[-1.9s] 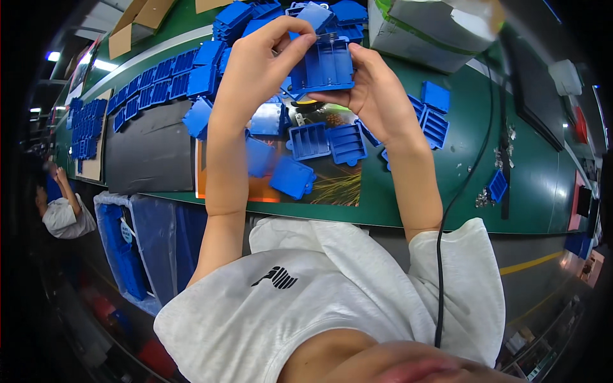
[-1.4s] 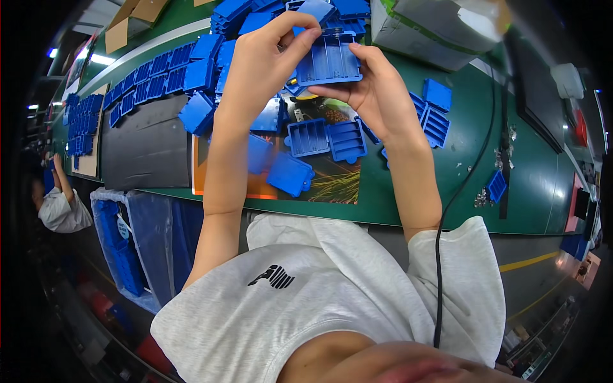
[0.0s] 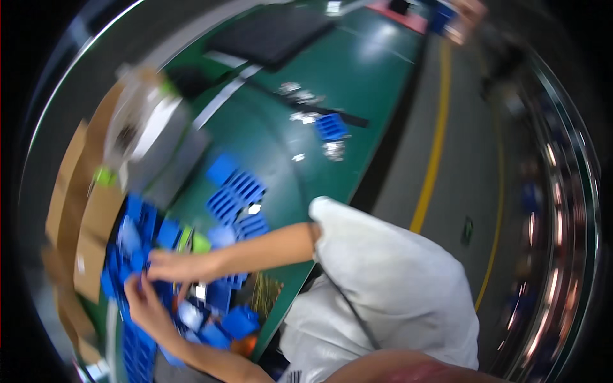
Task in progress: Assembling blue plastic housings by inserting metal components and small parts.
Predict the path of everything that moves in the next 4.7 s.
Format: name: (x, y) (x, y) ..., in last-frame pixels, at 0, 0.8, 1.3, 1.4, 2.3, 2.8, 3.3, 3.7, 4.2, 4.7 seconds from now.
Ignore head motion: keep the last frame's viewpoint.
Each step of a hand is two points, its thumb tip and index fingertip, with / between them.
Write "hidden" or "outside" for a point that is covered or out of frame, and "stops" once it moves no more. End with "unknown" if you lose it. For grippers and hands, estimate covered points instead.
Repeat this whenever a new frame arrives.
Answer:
blue plastic battery housing: (158, 283) (159, 278) (153, 277) (153, 275) (155, 266) (157, 269) (160, 273) stops
left hand: (144, 273)/(140, 270) (137, 290)/(134, 282) (129, 304)/(128, 294) (132, 299)/(130, 289) (153, 272)/(147, 265) (155, 274)/(149, 268) (154, 279)/(147, 272) (153, 279)/(147, 273) (155, 281)/(148, 278) (156, 284)/(149, 279)
right hand: (154, 276)/(150, 270) (139, 259)/(150, 275) (134, 258)/(156, 267) (132, 251)/(153, 269) (139, 267)/(145, 258) (138, 261)/(153, 267) (139, 259)/(171, 258) (138, 267)/(168, 261) (141, 275)/(165, 271) (145, 287)/(158, 273)

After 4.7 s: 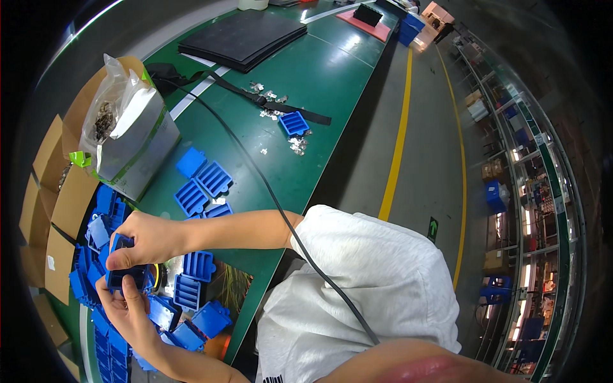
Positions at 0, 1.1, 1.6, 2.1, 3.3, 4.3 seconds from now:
left hand: (125, 277)/(118, 274) (123, 275)/(120, 275) (117, 271)/(103, 265) (114, 277)/(99, 274) (112, 266)/(111, 261) (117, 271)/(109, 260)
right hand: (115, 270)/(127, 264) (117, 276)/(123, 259) (111, 261)/(118, 251) (119, 258)/(116, 245) (122, 266)/(139, 269) (113, 249)/(127, 256)

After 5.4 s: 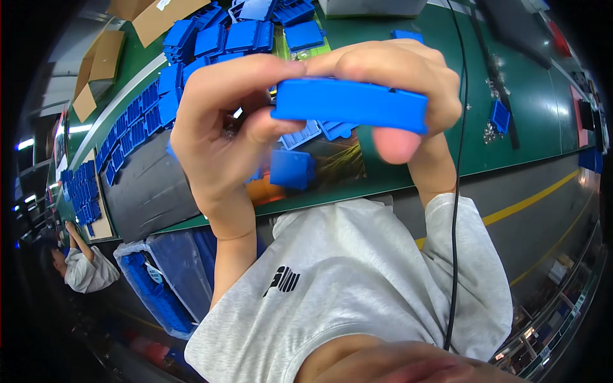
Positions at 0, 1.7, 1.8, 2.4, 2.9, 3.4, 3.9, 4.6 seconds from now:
blue plastic battery housing: (349, 103) (372, 15) (374, 14) (374, 20) (317, 20) (337, 14) (335, 21) (309, 36)
small metal spring contact: hidden (300, 37) (301, 38) (306, 45) (299, 36) (291, 27) (284, 20) (276, 13)
left hand: (311, 121)/(278, 65) (289, 24)/(304, 37) (291, 25)/(303, 37) (332, 53)/(317, 36) (283, 42)/(276, 32) (296, 37)/(294, 22) (234, 26)/(235, 17) (266, 20)/(264, 9)
right hand: (346, 154)/(334, 69) outside outside outside/(346, 1) outside outside outside (336, 4)/(303, 10)

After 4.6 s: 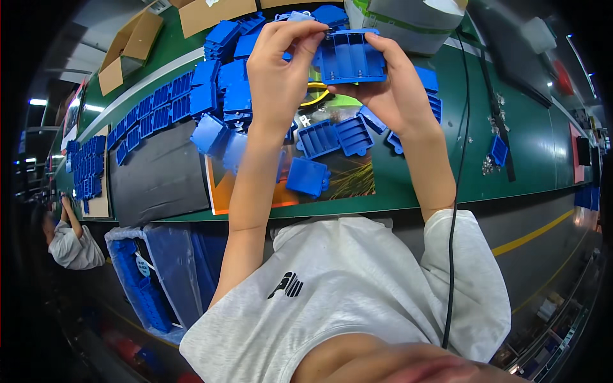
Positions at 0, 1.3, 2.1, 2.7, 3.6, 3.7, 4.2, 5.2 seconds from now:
blue plastic battery housing: (351, 57) (337, 51) (340, 55) (339, 56) (336, 60) (350, 55) (340, 56) (329, 65)
left hand: (319, 37)/(319, 27) (306, 35)/(318, 36) (313, 40)/(325, 37) (308, 37)/(319, 38) (304, 41)/(312, 42) (265, 63)/(293, 38) (169, 163)/(170, 176) (151, 125)/(89, 185)
right hand: (377, 36)/(348, 35) (335, 43)/(328, 42) (334, 44)/(332, 41) (333, 42)/(329, 47) (331, 48)/(331, 54) (343, 40)/(339, 47) (346, 33)/(340, 31) (333, 33)/(330, 42)

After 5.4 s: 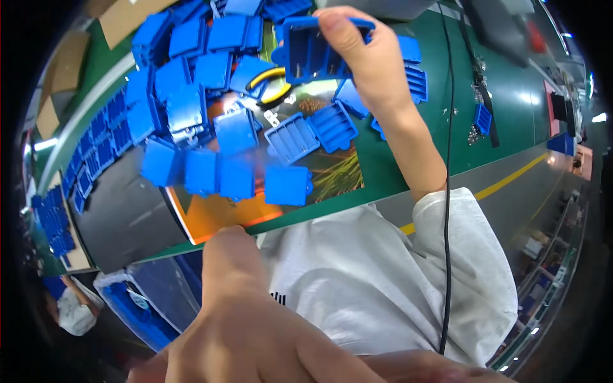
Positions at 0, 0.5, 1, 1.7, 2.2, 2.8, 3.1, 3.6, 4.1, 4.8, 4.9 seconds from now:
blue plastic battery housing: (321, 50) (304, 54) (309, 54) (319, 54) (364, 54) (419, 114) (415, 104) (407, 100) (346, 62) (392, 8) (390, 10)
yellow and black pliers: (274, 83) (274, 83) (274, 83) (274, 83) (274, 83) (274, 83) (274, 83) (274, 83) (274, 83) (287, 71) (284, 69)
right hand: (318, 22)/(304, 24) (312, 1)/(302, 14) (296, 36)/(295, 35) (318, 16)/(309, 24) (382, 41)/(353, 17) (364, 136)/(413, 75) (357, 122)/(407, 67) (371, 140)/(387, 53) (363, 52)/(333, 7) outside outside

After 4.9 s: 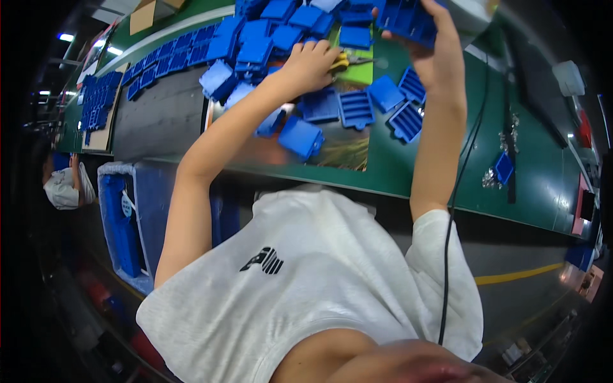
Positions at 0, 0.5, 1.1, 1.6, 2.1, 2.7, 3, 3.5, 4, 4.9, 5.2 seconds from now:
blue plastic battery housing: (409, 19) (441, 26) (432, 27) (430, 27) (430, 27) (432, 27) (434, 27) (429, 28) (433, 28) (447, 24) (408, 24)
yellow and black pliers: (339, 62) outside (375, 23) (375, 22) (380, 25) (366, 8) (363, 3) (369, 6) (367, 1) (363, 59) (350, 65)
left hand: (332, 71)/(343, 50) (345, 25)/outside (377, 39)/(380, 3) (379, 34)/(379, 3) (381, 42)/(385, 6) (375, 34)/outside (370, 31)/outside (373, 31)/outside (376, 29)/outside (363, 67)/(368, 49) (362, 26)/(372, 19)
right hand: (433, 2)/outside (485, 24)/(441, 2) (480, 27)/(433, 3) (481, 26)/(434, 3) (485, 28)/(434, 2) (484, 27)/(435, 2) (484, 27)/(436, 2) (477, 25)/(429, 2) (482, 27)/(435, 3) (497, 31)/(464, 1) (461, 17)/(419, 2)

